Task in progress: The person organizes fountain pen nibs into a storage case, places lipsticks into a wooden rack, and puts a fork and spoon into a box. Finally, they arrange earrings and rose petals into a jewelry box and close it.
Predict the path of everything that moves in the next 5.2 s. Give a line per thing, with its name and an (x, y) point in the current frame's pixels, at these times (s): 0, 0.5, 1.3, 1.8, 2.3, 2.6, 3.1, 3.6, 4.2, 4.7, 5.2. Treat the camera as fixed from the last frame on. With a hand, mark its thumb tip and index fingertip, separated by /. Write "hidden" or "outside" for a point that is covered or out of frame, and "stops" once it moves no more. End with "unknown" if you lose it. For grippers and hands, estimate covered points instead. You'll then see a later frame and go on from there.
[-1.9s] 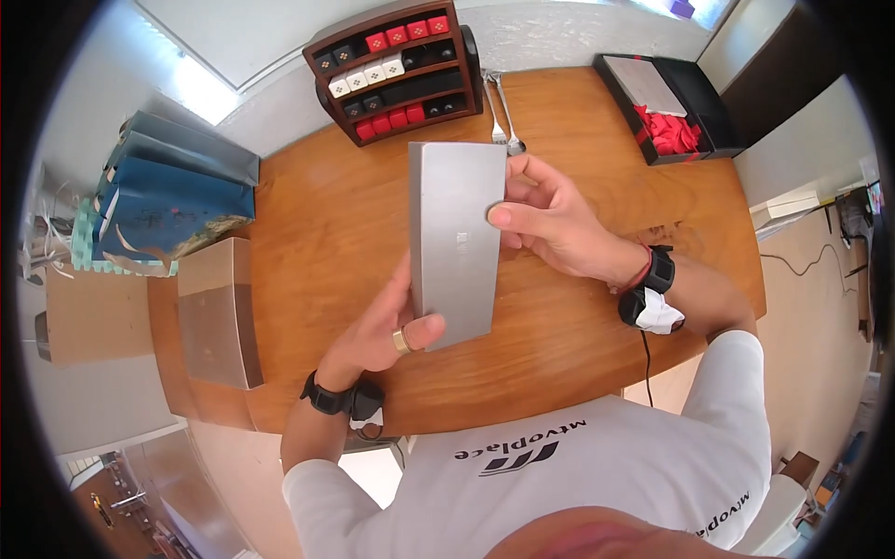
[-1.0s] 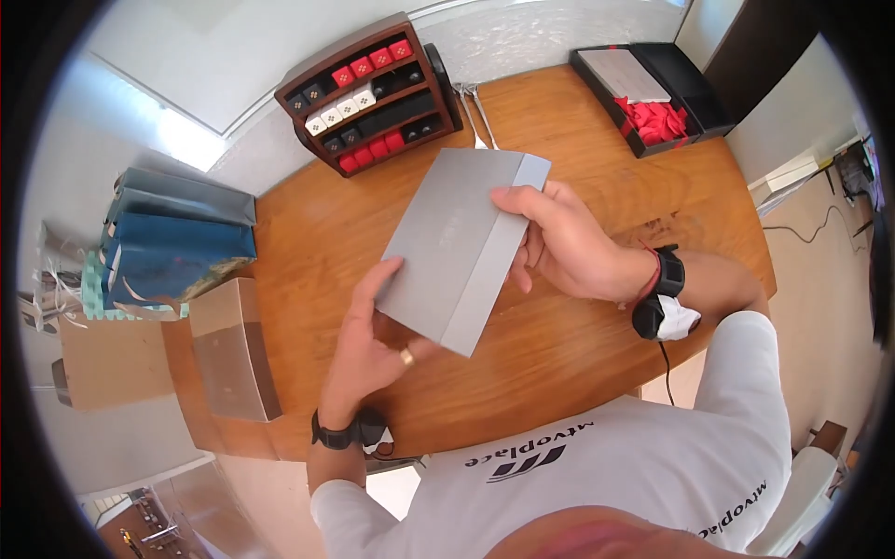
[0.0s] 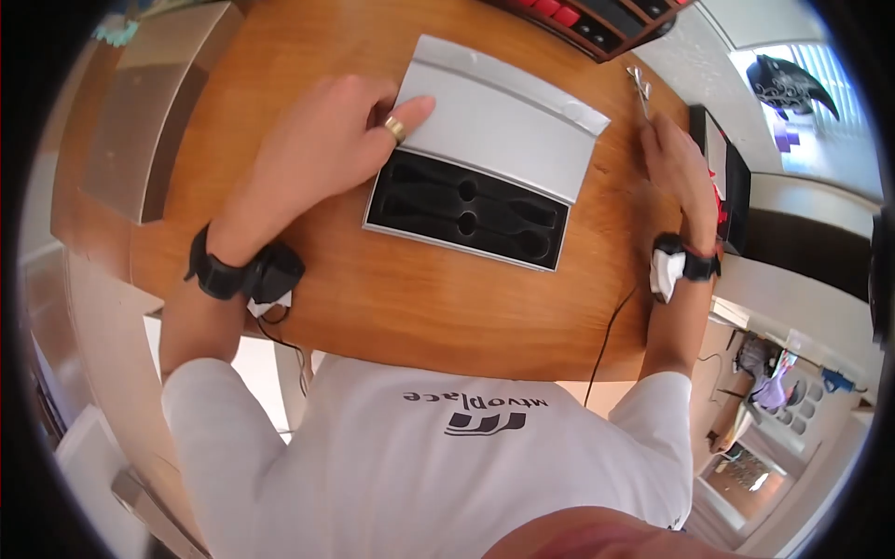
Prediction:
silver fork: (642, 101) (492, 196) (491, 216) (489, 189) (477, 184) (484, 188) (482, 188) (481, 185) (481, 196) (478, 189) (477, 185)
silver spoon: (647, 102) (500, 179) (481, 190) (465, 225) stops
left hand: (425, 103)/(372, 124) (429, 84)/(376, 117) (406, 178)/(418, 157) (381, 220)/(393, 185) (388, 190)/(407, 168) (384, 204)/(398, 175) (397, 191)/(418, 167) (380, 183)/(413, 173) (391, 180)/(422, 163) (389, 180)/(408, 166) (388, 179)/(412, 157)
right hand: (652, 131)/(656, 133) (570, 221)/(559, 200) (551, 224)/(548, 207) (537, 214)/(538, 195) (543, 207)/(553, 172) (566, 218)/(570, 193) (550, 227)/(555, 203) (558, 223)/(560, 203) (550, 238)/(559, 217) (560, 235)/(557, 214) (566, 252)/(558, 222)

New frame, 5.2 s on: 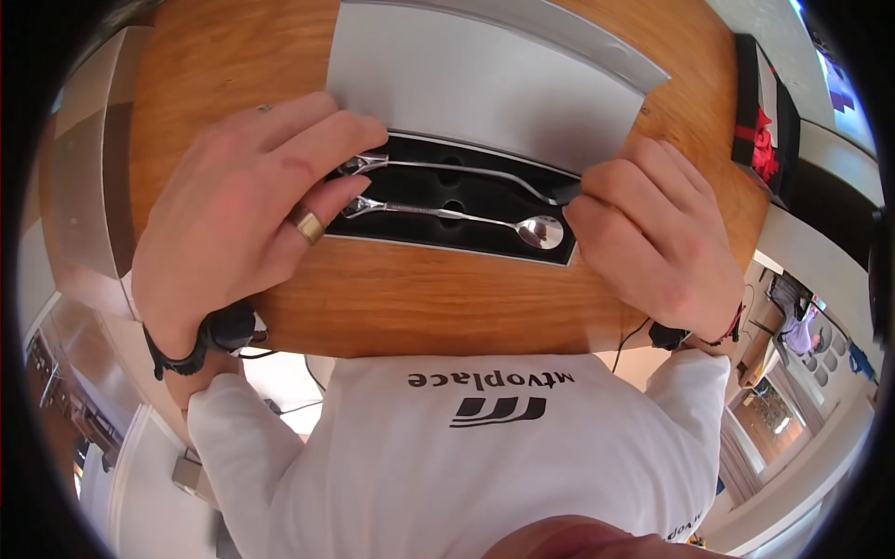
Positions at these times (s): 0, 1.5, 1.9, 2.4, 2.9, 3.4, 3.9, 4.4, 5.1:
silver-gray cutlery box: (467, 141) (467, 141) (467, 141) (467, 141) (467, 141) (467, 141) (496, 174) (460, 253) (99, 104)
silver fork: (461, 168) (461, 174) (471, 176) (469, 174) (478, 184) (475, 181) (475, 181) hidden hidden
left hand: (339, 179)/(362, 145) (295, 195)/(332, 177) (306, 190)/(350, 169) (343, 174)/(356, 161) (372, 202)/(360, 163) (372, 193)/(301, 153) (375, 203)/(296, 184) (144, 119)/(219, 136) unknown
right hand: (595, 241)/(585, 211) (595, 236)/(591, 215) (595, 262)/(587, 230) (572, 258)/(572, 223) (595, 299)/(588, 264) (573, 289)/(560, 250) (712, 109)/(695, 84) (798, 194)/(738, 180) unknown

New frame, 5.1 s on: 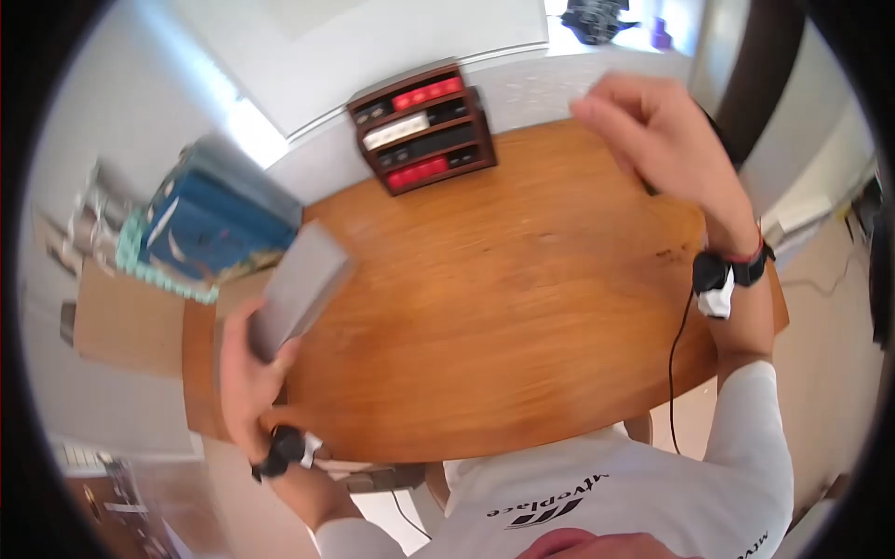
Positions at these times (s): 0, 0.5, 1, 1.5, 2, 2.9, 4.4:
silver-gray cutlery box: (299, 291) (257, 301) (253, 308) stops
black box lid with red ribbon: (649, 142) (649, 142) (649, 142) (649, 142) (649, 142) (647, 143) (536, 372)
left hand: (299, 343)/(268, 304) (276, 331)/(238, 311) (292, 302)/(249, 284) (476, 315)/(471, 268) (468, 306)/(463, 271) (461, 308)/(458, 271) (458, 341)/(463, 334)
right hand: (579, 108)/(604, 137) (712, 52)/(719, 78) (663, 154)/(674, 160) (573, 248)/(585, 236) (579, 234)/(586, 229) (641, 184)/(653, 180) (679, 162)/(688, 147)

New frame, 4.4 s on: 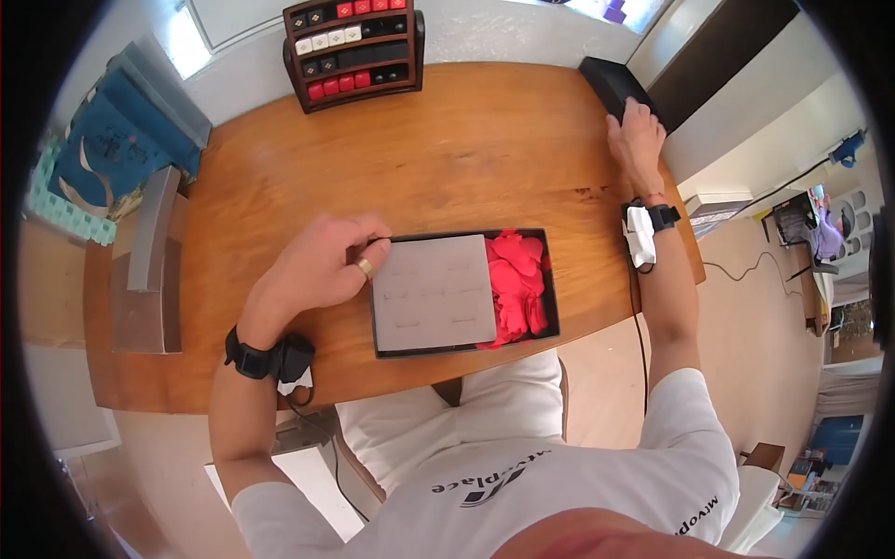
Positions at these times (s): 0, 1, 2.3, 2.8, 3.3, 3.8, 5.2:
black box lid with red ribbon: (463, 292) (457, 313) stops
black divided jewelry box: (618, 92) (439, 189) stops
gray foam earring insert: (432, 292) (432, 292) (401, 249) (330, 172) (350, 171) (317, 147) (370, 153)
blue cards in plastic sleeve: hidden hidden (428, 341) (406, 334) (406, 337) (467, 135) (442, 175)
left hand: (380, 248)/(385, 243) (379, 217)/(380, 187) (350, 200)/(361, 197) (256, 150)/(293, 144) (281, 149)/(312, 160) (264, 151)/(291, 152) (324, 160)/(321, 138)
right hand: (613, 113)/(623, 102) (493, 253)/(482, 232) (486, 260)/(467, 230) (459, 330)/(422, 286) (449, 336)/(409, 293) (524, 136)/(505, 125) (477, 191)/(475, 178)

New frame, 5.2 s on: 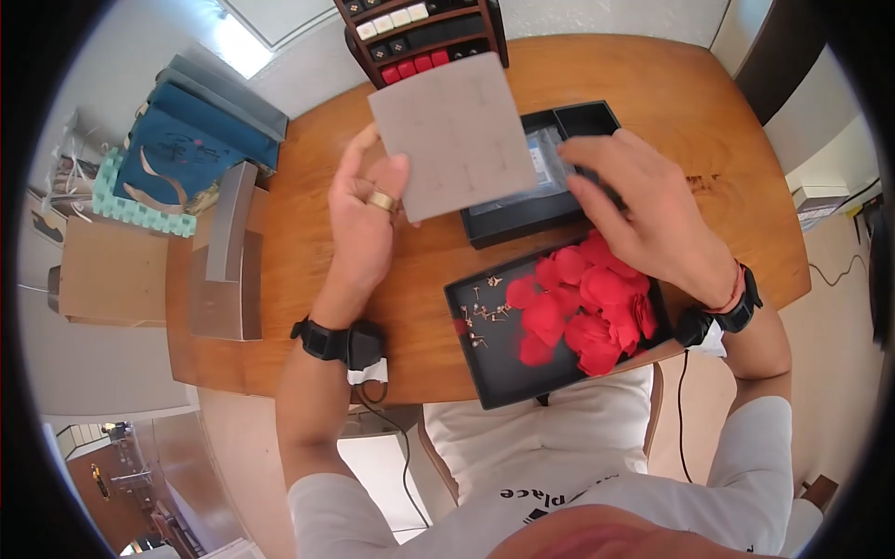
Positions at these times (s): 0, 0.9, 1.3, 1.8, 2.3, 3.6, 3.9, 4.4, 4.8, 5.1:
gray foam earring insert: (453, 137) (510, 149) (525, 155) (524, 165) (511, 171) (518, 174) stops
blue cards in plastic sleeve: (538, 165) (487, 167) (460, 168) (460, 168) hidden hidden hidden hidden hidden hidden
large bunch of red rose petals: (607, 305) (607, 305) (607, 305) (607, 305) (607, 305) (607, 305) (607, 305) (616, 275) (650, 277) (662, 252)
left hand: (398, 148)/(395, 124) (464, 201)/(458, 163) (464, 202)/(462, 179) (474, 215)/(472, 188) (472, 213)/(468, 181) (492, 230)/(487, 214) (486, 232)/(479, 214) (480, 245)/(483, 228) (481, 246)/(489, 230) (480, 242)/(482, 226)
right hand: (582, 182)/(579, 166) (594, 184)/(562, 154) (597, 188)/(568, 190) (594, 165)/(580, 149) (576, 183)/(574, 169) (584, 226)/(581, 182) (585, 344)/(570, 272) (610, 318)/(570, 277) (636, 292)/(616, 261) (641, 247)/(638, 209)

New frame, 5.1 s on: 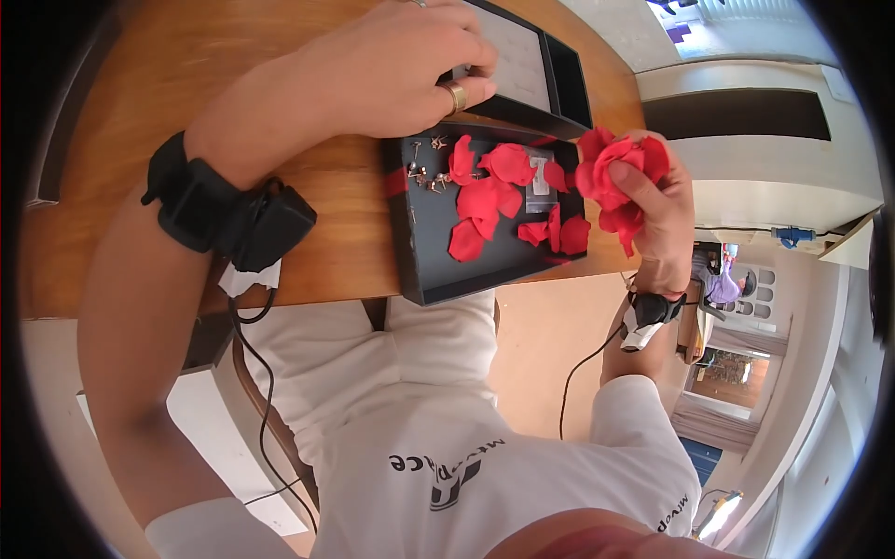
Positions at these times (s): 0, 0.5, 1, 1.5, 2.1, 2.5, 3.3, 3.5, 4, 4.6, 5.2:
large bunch of red rose petals: (620, 179) (609, 68) (578, 78) (572, 71) (573, 86) stops
small bunch of red rose petals: (484, 196) (484, 196) (484, 196) (484, 196) (484, 196) (484, 196) (484, 196) (488, 194) (493, 173) (503, 161) (571, 59)
few red rose petals: (562, 231) (562, 231) (562, 231) (562, 231) (562, 231) (562, 231) (562, 231) (556, 225) (551, 197) (618, 195) hidden
left hand: (482, 89)/(476, 77) (474, 88)/(473, 73) (480, 90)/(480, 74) (486, 90)/(484, 75) (485, 90)/(481, 72) (485, 89)/(484, 72) (500, 124)/(529, 97) (480, 231)/(537, 161) (506, 220)/(537, 159) (552, 175)/(555, 159) (612, 77)/(592, 60)
right hand: (618, 166)/(619, 138) (618, 51)/(616, 41) (625, 71)/(611, 58) (580, 89)/(572, 76) (613, 71)/(604, 58) (581, 83)/(579, 80) (576, 189)/(583, 152) (561, 226)/(575, 194) (573, 231)/(569, 216) (631, 185)/(632, 178) (636, 79)/(628, 76)

